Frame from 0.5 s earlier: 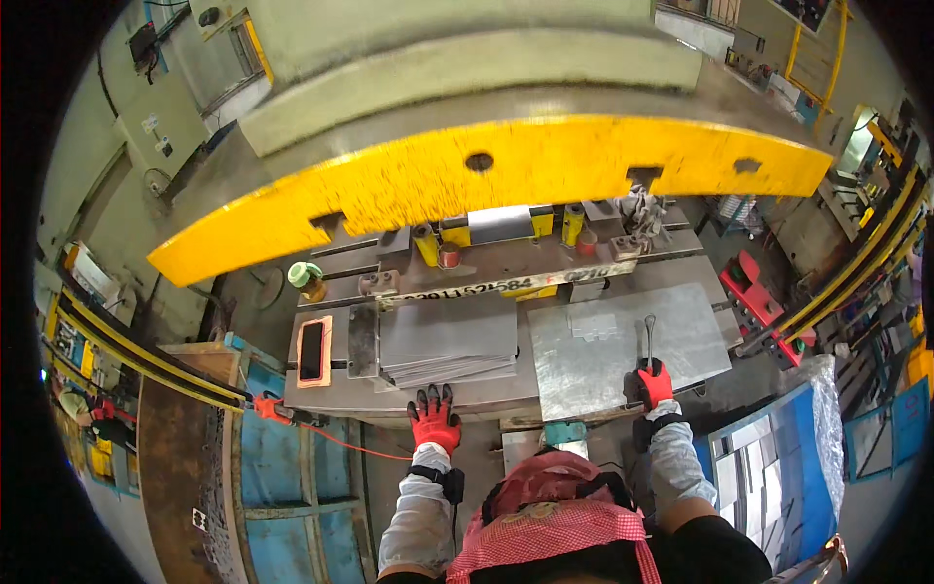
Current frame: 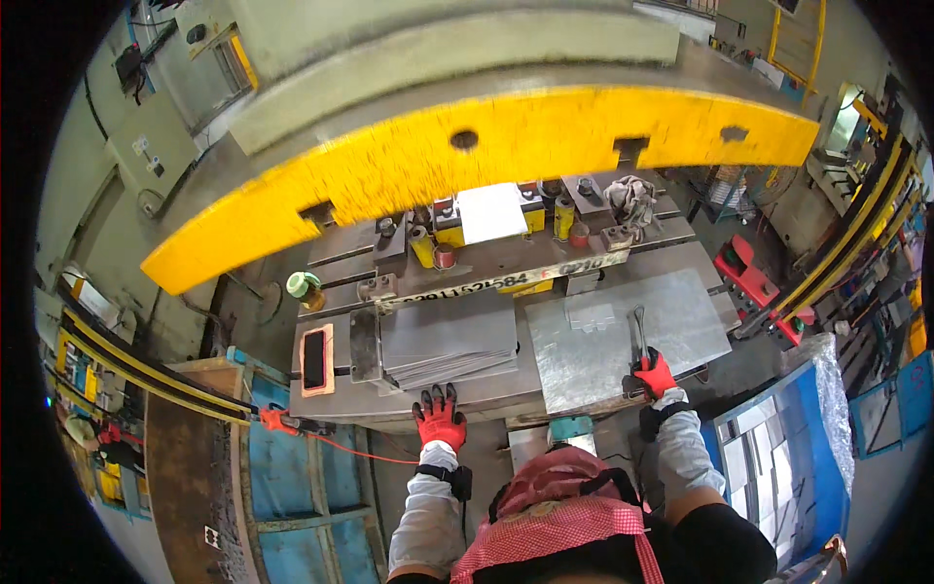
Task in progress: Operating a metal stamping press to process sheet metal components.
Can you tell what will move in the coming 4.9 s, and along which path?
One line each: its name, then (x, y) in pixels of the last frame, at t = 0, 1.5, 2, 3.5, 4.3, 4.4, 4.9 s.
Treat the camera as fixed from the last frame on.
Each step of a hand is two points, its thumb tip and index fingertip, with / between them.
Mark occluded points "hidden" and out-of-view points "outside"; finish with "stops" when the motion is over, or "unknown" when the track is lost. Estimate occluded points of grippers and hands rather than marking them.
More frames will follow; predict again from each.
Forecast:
metal pick-up wand: (642, 336) (626, 285) (617, 331) (660, 326) stops
rectangular metal sheet: (490, 209) (487, 201) (482, 198) (486, 186) stops
small stamped metal piece: hidden (582, 252) (587, 315) stops
left hand: (461, 416)/(449, 386) (479, 235)/(504, 240) (480, 233)/(503, 240) (450, 433)/(418, 405) (443, 423)/(420, 404) stops
right hand: (635, 369)/(649, 349) (635, 331)/(634, 301) (626, 368)/(627, 358) (650, 361)/(663, 338) stops

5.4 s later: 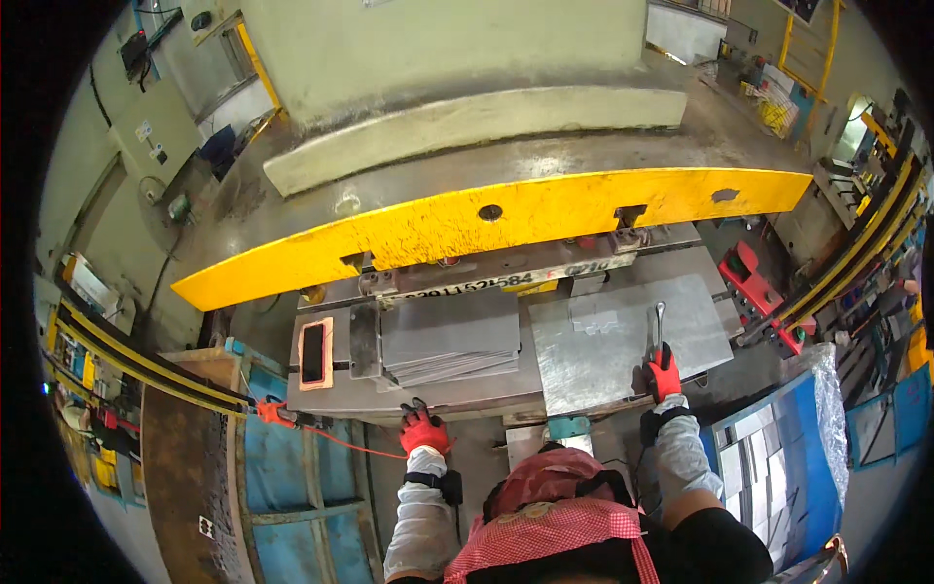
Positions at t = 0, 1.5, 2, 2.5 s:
metal pick-up wand: (660, 330) (526, 186) (633, 331) hidden
rectangular metal sheet: (493, 183) (493, 183) (481, 185) (460, 327)
small stamped metal piece: hidden (500, 176) (596, 313) hidden
left hand: (443, 423)/(419, 406) (485, 289)/(490, 297) (460, 214)/(468, 226) (417, 433)/(416, 421)
right hand: (648, 364)/(664, 342) (533, 211)/(534, 207) (639, 380)/(641, 353) (641, 355)/(639, 347)

